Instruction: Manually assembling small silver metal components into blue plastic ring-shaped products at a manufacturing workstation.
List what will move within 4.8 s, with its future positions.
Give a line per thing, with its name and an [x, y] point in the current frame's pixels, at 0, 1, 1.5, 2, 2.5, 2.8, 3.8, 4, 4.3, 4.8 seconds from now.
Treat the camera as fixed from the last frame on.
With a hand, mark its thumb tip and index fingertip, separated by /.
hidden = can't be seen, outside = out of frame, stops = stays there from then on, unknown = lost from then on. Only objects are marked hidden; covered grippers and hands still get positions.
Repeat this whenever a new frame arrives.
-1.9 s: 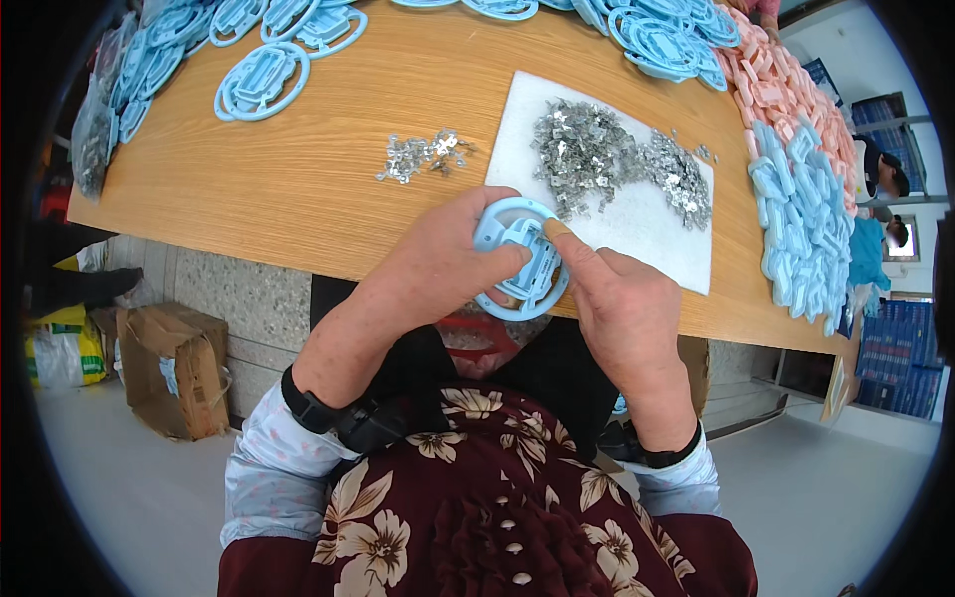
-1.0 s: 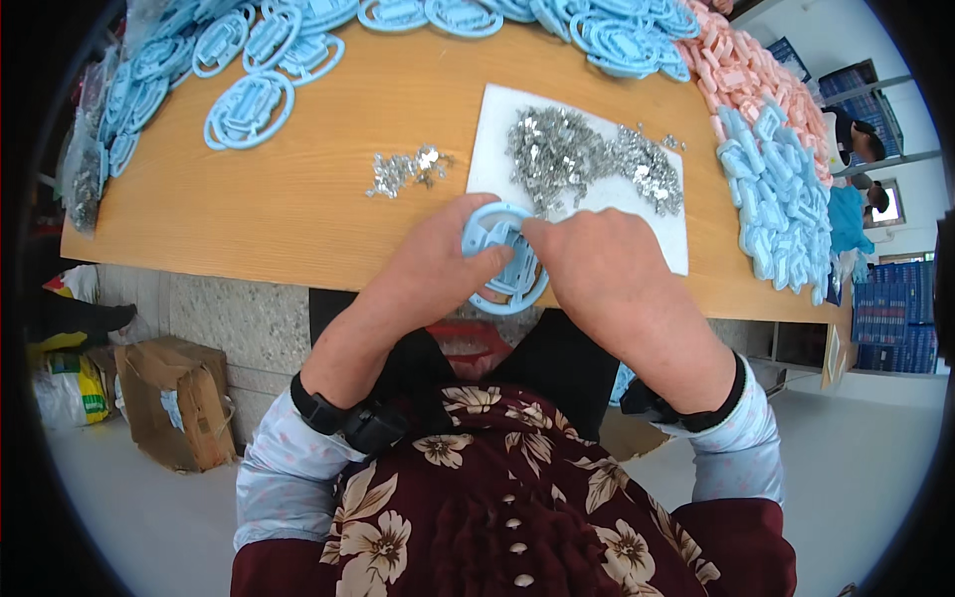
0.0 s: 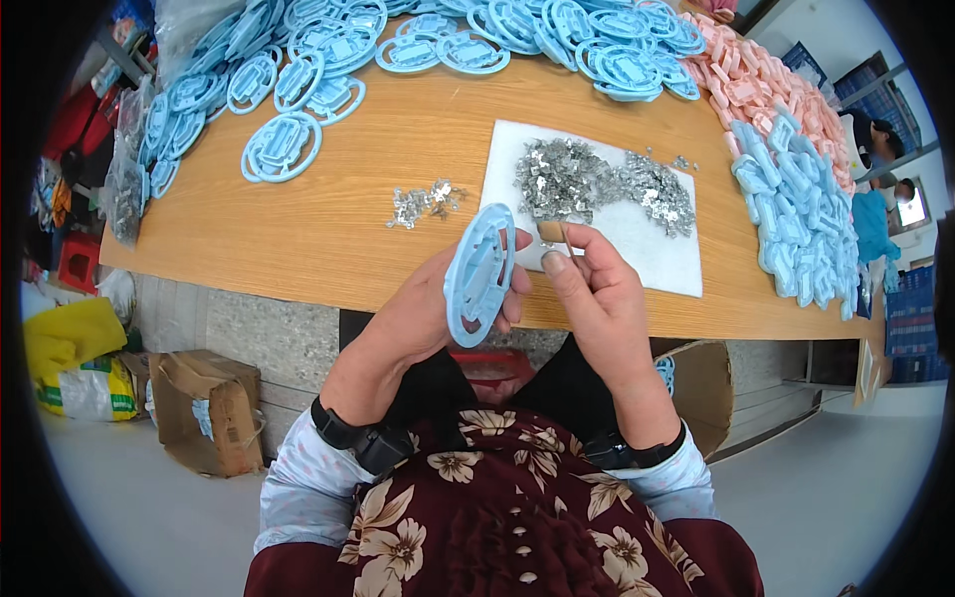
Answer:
blue plastic ring: [480, 275] [509, 277] [582, 270] [564, 263] [542, 262] [538, 259] [518, 268] [517, 266] [524, 265] [530, 273]
left hand: [497, 261]/[527, 240] [507, 253]/[546, 247] [559, 264]/[563, 219] [554, 264]/[554, 228] [530, 255]/[534, 224] [522, 254]/[529, 223] [506, 260]/[507, 228] [506, 256]/[507, 227] [513, 254]/[518, 227] [517, 263]/[526, 233]
right hand: [548, 261]/[540, 236] [603, 249]/[583, 248] [628, 254]/[615, 247] [644, 245]/[625, 241] [651, 236]/[626, 244] [649, 237]/[625, 244] [617, 264]/[602, 265] [615, 265]/[600, 266] [618, 259]/[602, 264] [619, 258]/[613, 259]

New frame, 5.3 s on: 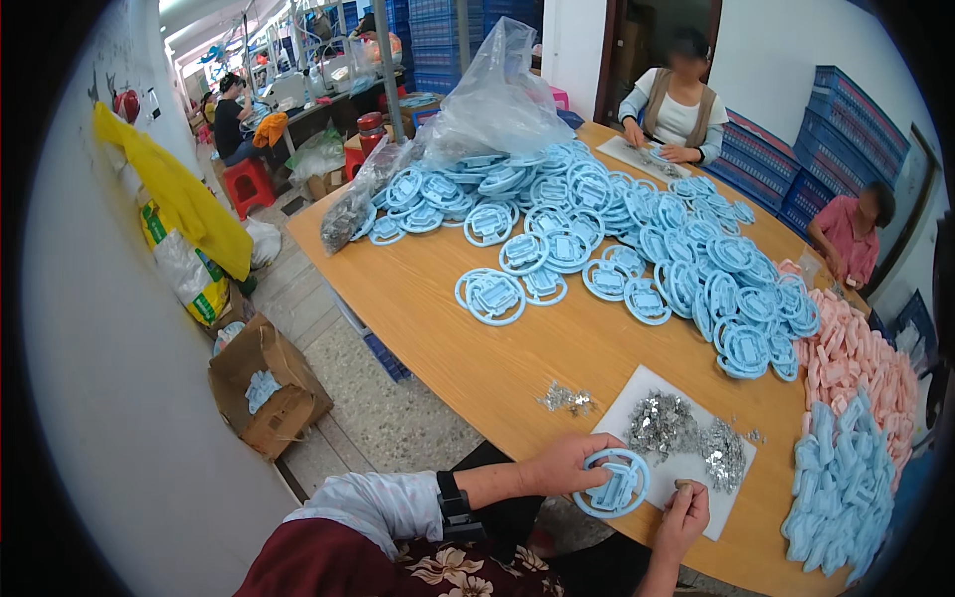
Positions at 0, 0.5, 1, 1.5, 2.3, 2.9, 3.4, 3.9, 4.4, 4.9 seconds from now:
blue plastic ring: [612, 482] [614, 482] [642, 462] [648, 442] [657, 468] [661, 474] [645, 499] [670, 496] [673, 503] [671, 513]
thin metal tool: hidden hidden hidden hidden [716, 481] [721, 487] [711, 494] [733, 499] [730, 511] [723, 526]
left hand: [607, 479]/[625, 456] [610, 477]/[628, 454] [632, 452]/[648, 429] [638, 437]/[653, 411] [648, 458]/[658, 433] [636, 465]/[653, 453] [614, 482]/[647, 476] [610, 322]/[620, 286] [650, 504]/[673, 476] [648, 512]/[679, 481]
right hand: [686, 487]/[676, 490] [698, 489]/[684, 493] [704, 497]/[691, 499] [701, 496]/[696, 491] [693, 483]/[684, 475] [692, 494]/[686, 479] [684, 497]/[672, 488] [706, 499]/[700, 494] [706, 508]/[702, 502] [703, 523]/[699, 520]

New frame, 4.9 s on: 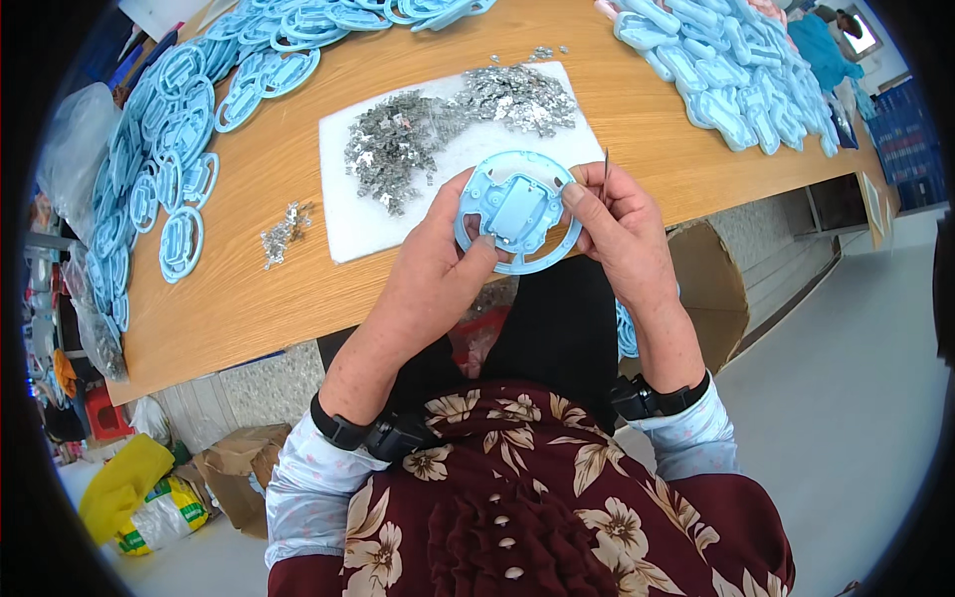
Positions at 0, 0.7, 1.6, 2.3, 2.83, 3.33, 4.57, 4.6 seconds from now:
blue plastic ring: [518, 212] [716, 274] hidden hidden hidden hidden hidden hidden
blue plastic ring: [291, 72] hidden [290, 70] [288, 121] [406, 292] [368, 298] stops
thin metal tool: [606, 170] [771, 270] hidden hidden hidden [589, 32] [524, 34] [520, 49]
left hand: [487, 238]/[486, 172] [503, 244]/[513, 183] [285, 95]/[295, 70] [275, 119]/[304, 126] [397, 255]/[419, 238] [370, 240]/[383, 230] [360, 229]/[380, 239] [358, 229]/[380, 239]
right hand: [571, 188]/[565, 188] [752, 272]/[747, 265] [599, 167]/[597, 167] [522, 146]/[514, 118] [459, 215]/[460, 220] [585, 51]/[599, 56] [514, 64]/[519, 66] [505, 79]/[509, 83]

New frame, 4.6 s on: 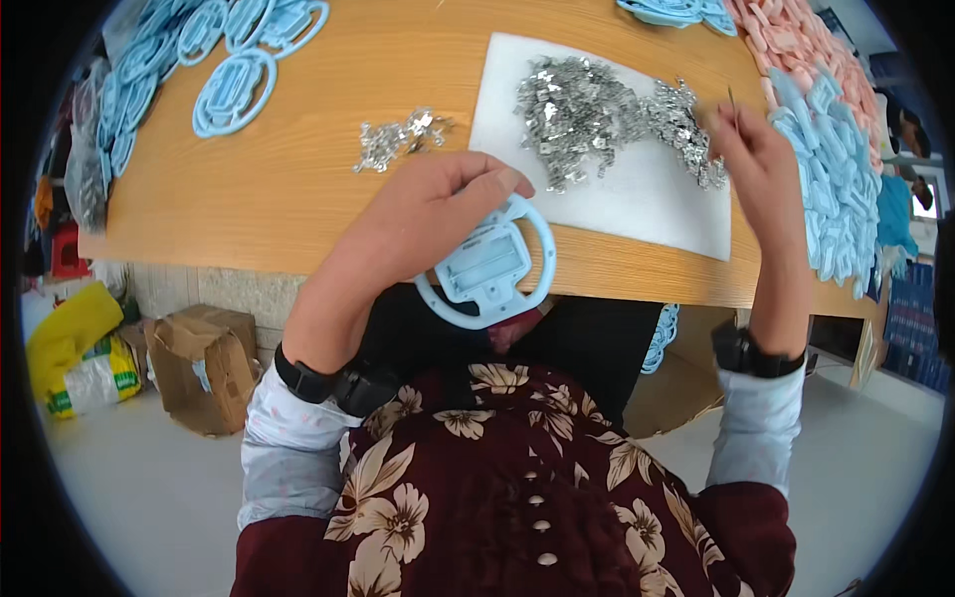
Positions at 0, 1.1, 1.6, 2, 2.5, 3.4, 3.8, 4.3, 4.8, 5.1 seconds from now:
blue plastic ring: [486, 261] [500, 254] [535, 261] [522, 265] [539, 169] [543, 182] [552, 151] [553, 239] [554, 233] [554, 229]
thin metal tool: [733, 104] [637, 205] [646, 190] [628, 174] [683, 196] [672, 206] [630, 209] [670, 274] [683, 208] [642, 240]
small silver metal piece: hidden [587, 175] [584, 188] [585, 209] [625, 236] [617, 235] [572, 243] [614, 287] [626, 221] [598, 218]
left hand: [507, 181]/[513, 199] [494, 185]/[515, 188] [575, 208]/[567, 204] [572, 220]/[561, 214] [506, 109]/[531, 101] [500, 119]/[521, 108] [483, 110]/[509, 96] [563, 254]/[571, 189] [575, 230]/[556, 204] [574, 224]/[549, 201]
right hand: [707, 121]/[700, 120] [593, 188]/[602, 173] [598, 200]/[597, 190] [606, 214]/[604, 206] [634, 228]/[627, 217] [622, 232]/[614, 220] [587, 245]/[582, 245] [629, 288]/[634, 286] [638, 229]/[635, 219] [606, 225]/[615, 211]

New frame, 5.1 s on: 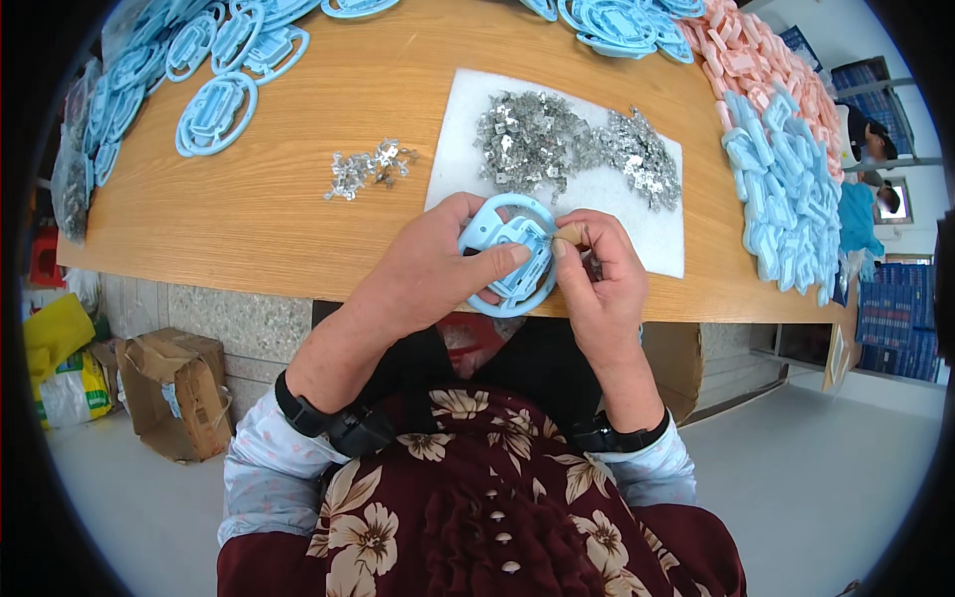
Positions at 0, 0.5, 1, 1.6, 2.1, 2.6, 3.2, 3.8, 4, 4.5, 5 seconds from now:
blue plastic ring: [507, 255] [509, 260] [511, 256] [521, 292] [468, 263] [499, 326] [417, 304] [448, 294] [466, 285] [490, 279] [475, 274]
thin metal tool: [591, 263] [531, 277] [608, 247] [615, 256] [593, 278] [586, 245] [429, 137] [616, 204] [563, 194] [588, 227] [587, 228]
left hand: [524, 249]/[504, 230] [517, 267]/[506, 217] [515, 256]/[510, 209] [510, 271]/[529, 217] [492, 222]/[529, 247] [488, 277]/[510, 269] [393, 264]/[424, 240] [417, 237]/[451, 230] [446, 231]/[475, 226] [519, 231]/[515, 230] [484, 213]/[497, 215]
right hand: [557, 250]/[565, 237] [555, 281]/[550, 249] [575, 254]/[566, 232] [563, 272]/[546, 256] [539, 259]/[544, 212] [524, 273]/[518, 241] [434, 154]/[446, 145] [584, 204]/[591, 185] [552, 211]/[558, 192] [538, 214]/[542, 212] [536, 232]/[540, 221]

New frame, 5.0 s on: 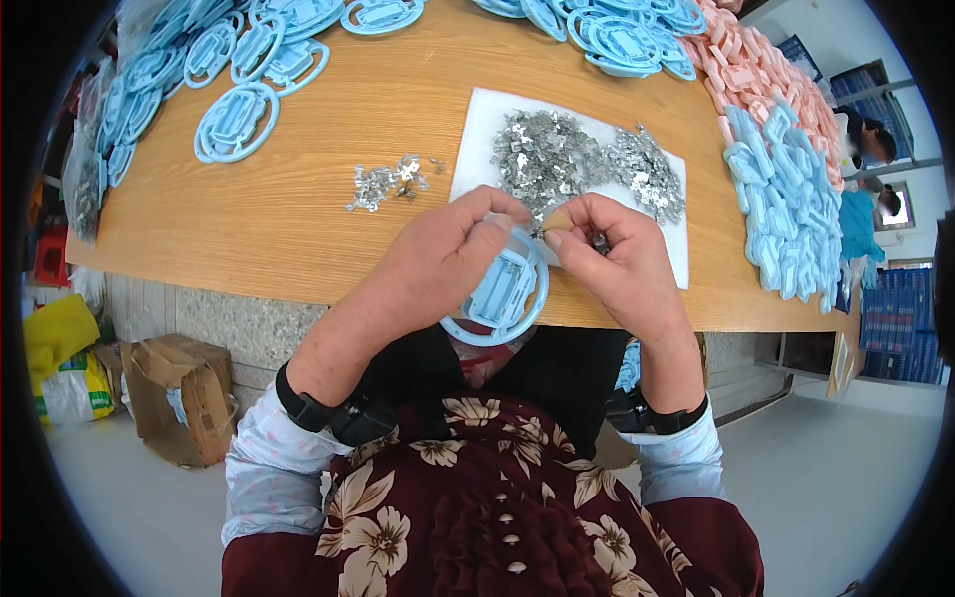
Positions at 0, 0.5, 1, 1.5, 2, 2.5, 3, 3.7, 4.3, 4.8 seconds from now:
blue plastic ring: [492, 284] [488, 282] [485, 283] [490, 281] [494, 282] [493, 280] [497, 280] [497, 279] [493, 277] [544, 292]
thin metal tool: [598, 240] [625, 234] [666, 211] [667, 221] [556, 249] [550, 258] [521, 249] [534, 247] [545, 244] [600, 233]
small silver metal piece: [539, 233] [581, 229] [575, 226] [575, 226] [575, 226] [575, 226] [575, 226] [575, 226] [575, 226] hidden
left hand: [502, 226]/[514, 228] [478, 225]/[499, 222] [473, 228]/[495, 228] [476, 231]/[492, 223] [478, 226]/[492, 219] [479, 226]/[493, 218] [480, 223]/[495, 221] [481, 223]/[496, 220] [476, 223]/[500, 218] [521, 272]/[539, 218]
right hand: [551, 244]/[554, 234] [590, 239]/[592, 234] [653, 216]/[653, 200] [635, 219]/[640, 218] [523, 254]/[530, 240] [516, 256]/[524, 245] [550, 290]/[537, 247] [552, 284]/[535, 256] [561, 277]/[567, 252] [587, 257]/[565, 248]

